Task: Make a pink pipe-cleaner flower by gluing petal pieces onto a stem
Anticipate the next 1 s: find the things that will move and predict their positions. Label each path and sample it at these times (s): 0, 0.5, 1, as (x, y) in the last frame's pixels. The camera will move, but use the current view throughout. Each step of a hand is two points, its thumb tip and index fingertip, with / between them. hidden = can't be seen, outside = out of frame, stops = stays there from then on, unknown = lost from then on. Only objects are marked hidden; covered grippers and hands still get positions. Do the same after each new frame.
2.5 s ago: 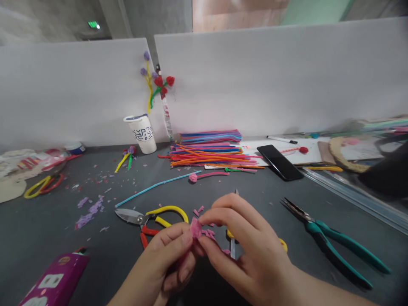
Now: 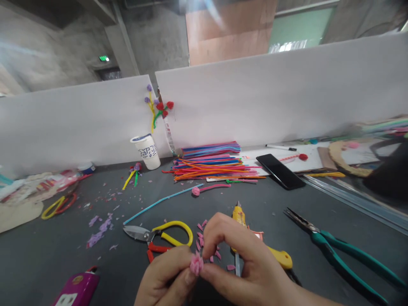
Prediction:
pink pipe-cleaner flower with stem: (196, 265) (196, 242) (197, 244)
right hand: (200, 260)/(208, 267) (200, 247)/(206, 251) (195, 247)/(206, 248)

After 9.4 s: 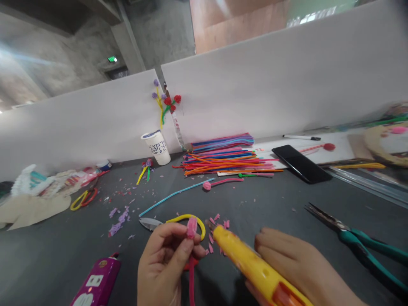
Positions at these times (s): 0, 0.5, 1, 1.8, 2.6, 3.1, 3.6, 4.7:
pink pipe-cleaner flower with stem: (192, 230) (194, 223) (191, 219) (203, 227) (215, 238) (214, 239) (210, 239) (211, 243)
yellow hot glue gun: (261, 272) (253, 229) (253, 216) stops
left hand: (195, 234)/(185, 232) (195, 228)/(190, 223) (192, 224)/(188, 219) (208, 232)/(200, 226) (218, 245)/(212, 239) (220, 247)/(209, 241) (213, 246)/(198, 240) (219, 252)/(205, 247)
right hand: (248, 262)/(262, 283) (262, 234)/(257, 225) (207, 250)/(207, 251) (223, 229)/(220, 236) (221, 233)/(223, 240) (219, 234)/(222, 244) (219, 250)/(217, 242) (223, 247)/(218, 245)

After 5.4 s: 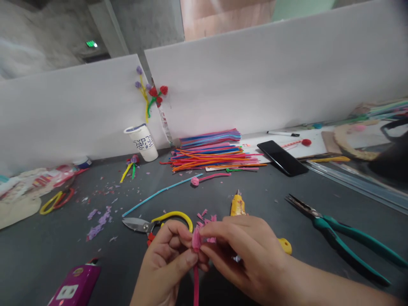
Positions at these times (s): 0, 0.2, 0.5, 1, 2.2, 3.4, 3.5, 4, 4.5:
pink pipe-cleaner flower with stem: (196, 241) (196, 241) (196, 240) (196, 240) (190, 231) (180, 217) stops
yellow hot glue gun: (238, 210) (238, 210) (238, 210) (238, 210) (238, 210) (243, 232) (243, 244) (238, 250) (238, 251)
left hand: (203, 250)/(190, 240) (203, 251)/(189, 242) (203, 251)/(192, 241) (203, 250)/(192, 242) (190, 226)/(186, 230) (178, 218)/(178, 220) (179, 217)/(180, 220) (180, 220)/(181, 219) (181, 220)/(182, 221)
right hand: (206, 245)/(202, 243) (204, 243)/(200, 241) (205, 250)/(201, 248) (205, 247)/(201, 246) (215, 219)/(212, 221) (230, 233)/(238, 247) (230, 248)/(235, 266) (222, 260)/(229, 274) (220, 256)/(235, 272)

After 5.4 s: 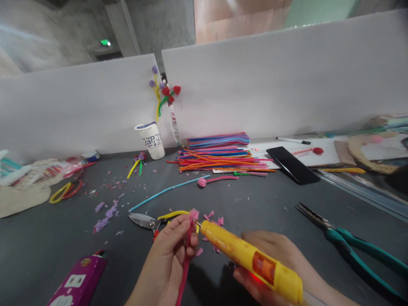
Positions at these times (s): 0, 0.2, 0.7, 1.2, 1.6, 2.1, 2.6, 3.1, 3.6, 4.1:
pink pipe-cleaner flower with stem: (193, 218) (193, 218) (188, 213) (188, 212) (187, 212) (190, 214) (201, 224) (204, 230) stops
yellow hot glue gun: (250, 258) (250, 258) (245, 248) (239, 230) stops
left hand: (192, 218)/(192, 221) (191, 218)/(192, 221) (186, 214)/(186, 219) (186, 214)/(187, 213) (185, 216)/(189, 212) (189, 215)/(190, 218) (200, 225)/(201, 224) (207, 232)/(208, 230) (210, 232)/(212, 232) (211, 233)/(209, 230)
right hand: (233, 261)/(244, 275) (234, 263)/(247, 278) (235, 248)/(246, 261) (239, 235)/(237, 237) (207, 243)/(201, 244) (213, 236)/(202, 239) (214, 225)/(215, 231) (211, 226)/(212, 232) (213, 226)/(211, 233) (220, 219)/(215, 226)

